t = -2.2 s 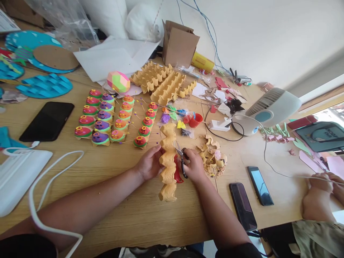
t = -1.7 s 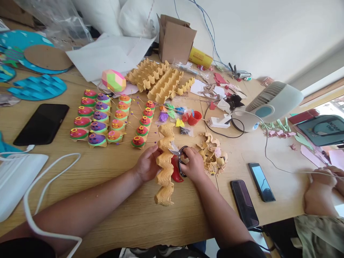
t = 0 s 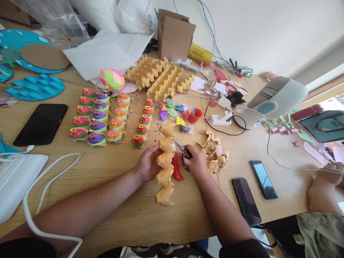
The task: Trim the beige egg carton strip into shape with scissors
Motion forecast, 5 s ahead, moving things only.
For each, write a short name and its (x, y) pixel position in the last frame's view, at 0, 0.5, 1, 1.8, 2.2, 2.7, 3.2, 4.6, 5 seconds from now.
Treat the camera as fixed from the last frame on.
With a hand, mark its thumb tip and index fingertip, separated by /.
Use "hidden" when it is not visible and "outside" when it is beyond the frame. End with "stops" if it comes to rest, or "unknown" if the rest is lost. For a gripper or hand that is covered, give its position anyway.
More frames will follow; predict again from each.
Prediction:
beige egg carton strip: (165, 165) (166, 163) (167, 162) (167, 164) (168, 164) (170, 166) (166, 166) (170, 167) (172, 167)
left hand: (159, 145)/(164, 144) (160, 145)/(166, 144) (160, 147)/(167, 145) (161, 147)/(167, 146) (161, 147)/(168, 146) (161, 149)/(168, 146) (161, 148)/(166, 148) (162, 151)/(169, 149) (164, 152)/(171, 149)
right hand: (179, 154)/(186, 158) (177, 156)/(180, 154) (180, 156)/(182, 153) (180, 152)/(186, 156) (179, 154)/(182, 151) (180, 153)/(184, 153) (182, 149)/(186, 151) (181, 150)/(186, 153) (182, 151)/(187, 154)

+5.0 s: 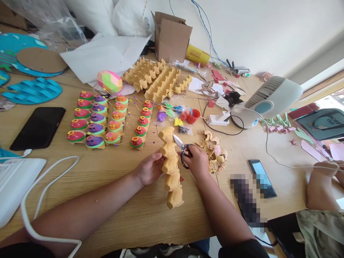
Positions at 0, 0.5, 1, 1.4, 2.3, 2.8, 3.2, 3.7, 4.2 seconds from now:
beige egg carton strip: (171, 168) (169, 167) (170, 168) (172, 168) (172, 173) (164, 177) (156, 180) (147, 182) (146, 185)
black-handled scissors: (183, 150) (186, 149) (184, 150) (183, 150) (190, 147) (187, 148) (184, 154) (181, 154) (182, 157)
left hand: (162, 153)/(169, 150) (161, 153)/(168, 150) (163, 153)/(170, 149) (165, 155)/(172, 150) (171, 158)/(173, 152) (165, 147)/(168, 148) (161, 148)/(163, 151) (160, 151)/(165, 155) (161, 154)/(167, 158)
right hand: (181, 151)/(186, 155) (180, 150)/(188, 156) (179, 151)/(185, 152) (180, 151)/(186, 155) (181, 152)/(184, 155) (180, 151)/(181, 154) (176, 155)/(182, 157) (174, 163)/(183, 157) (175, 162)/(184, 157)

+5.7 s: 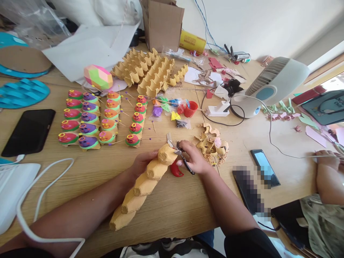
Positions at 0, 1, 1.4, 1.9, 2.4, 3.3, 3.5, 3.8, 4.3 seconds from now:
right hand: (175, 164)/(180, 155) (175, 158)/(190, 154) (174, 162)/(182, 155) (173, 163)/(183, 156) (173, 162)/(185, 156) (173, 163)/(185, 157) (173, 162)/(185, 157) (174, 158)/(188, 154) (173, 162)/(185, 155)

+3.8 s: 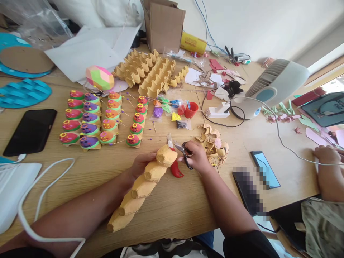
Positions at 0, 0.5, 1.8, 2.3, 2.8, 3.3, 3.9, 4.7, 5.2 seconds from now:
beige egg carton strip: (142, 187) (144, 185) (172, 158) (174, 154) (171, 153) (170, 154) (167, 150) (169, 151) (176, 144)
black-handled scissors: (184, 152) (181, 153) (198, 138) (199, 137) (188, 145) (185, 145) (186, 142) (186, 150) (195, 144)
left hand: (158, 154)/(164, 155) (158, 151)/(164, 153) (169, 152)/(173, 144) (173, 157)/(174, 151) (166, 151)/(171, 149) (164, 148)/(170, 146) (162, 143)/(166, 144) (164, 146)/(171, 144) (169, 154)/(174, 142)
right hand: (175, 159)/(188, 155) (173, 162)/(186, 156) (183, 145)/(189, 144) (188, 140)/(190, 142) (177, 147)/(181, 147) (177, 149)/(179, 146) (180, 148)/(183, 143) (173, 155)/(179, 150) (180, 147)/(187, 144)

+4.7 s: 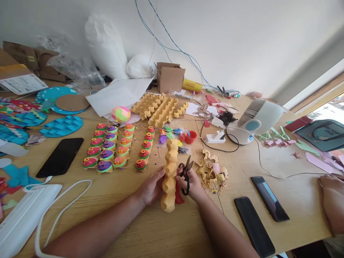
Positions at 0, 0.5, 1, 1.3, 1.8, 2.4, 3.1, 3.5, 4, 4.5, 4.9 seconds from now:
beige egg carton strip: (170, 175) (177, 169) (174, 164) (171, 162) (168, 160) (167, 161) (167, 160) (175, 165) (179, 173) stops
black-handled scissors: (185, 174) (193, 169) (192, 163) (191, 164) (186, 168) (184, 176) (185, 176) (196, 164) (200, 167) (198, 170) (197, 167)
left hand: (166, 170)/(172, 169) (170, 178)/(175, 167) (170, 175)/(173, 164) (167, 171)/(170, 164) (164, 167)/(168, 164) (163, 166)/(171, 165) (163, 165)/(169, 165) (171, 180)/(174, 166) (167, 175)/(176, 170) (167, 174)/(174, 168) (170, 179)/(175, 170)
right hand: (174, 179)/(179, 174) (180, 171)/(187, 169) (182, 167)/(184, 163) (182, 166)/(186, 163) (176, 173)/(180, 168) (173, 196)/(177, 181) (175, 192)/(179, 182) (185, 167)/(189, 165) (188, 172)/(192, 168) (187, 173)/(189, 168) (186, 172)/(189, 167)

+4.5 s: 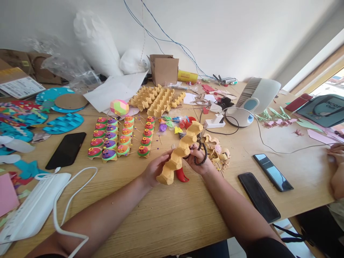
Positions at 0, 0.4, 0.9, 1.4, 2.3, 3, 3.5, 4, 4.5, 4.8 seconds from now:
beige egg carton strip: (181, 153) (181, 152) (182, 152) (182, 153) (187, 147) (181, 142) (175, 137) (172, 134) stops
black-handled scissors: (200, 148) (198, 146) (196, 147) (197, 146) (203, 145) (202, 141) (179, 154) stops
left hand: (170, 155)/(176, 150) (173, 158)/(177, 151) (177, 162)/(179, 154) (176, 164)/(180, 153) (176, 161)/(179, 156) (173, 158)/(174, 154) (168, 154)/(171, 150) (168, 154)/(171, 150) stops
right hand: (189, 152)/(191, 148) (189, 151)/(190, 148) (188, 148)/(188, 147) (188, 148)/(185, 145) (193, 144)/(194, 141) (194, 140)/(195, 143) (180, 157)/(183, 153) (181, 156)/(185, 153) stops

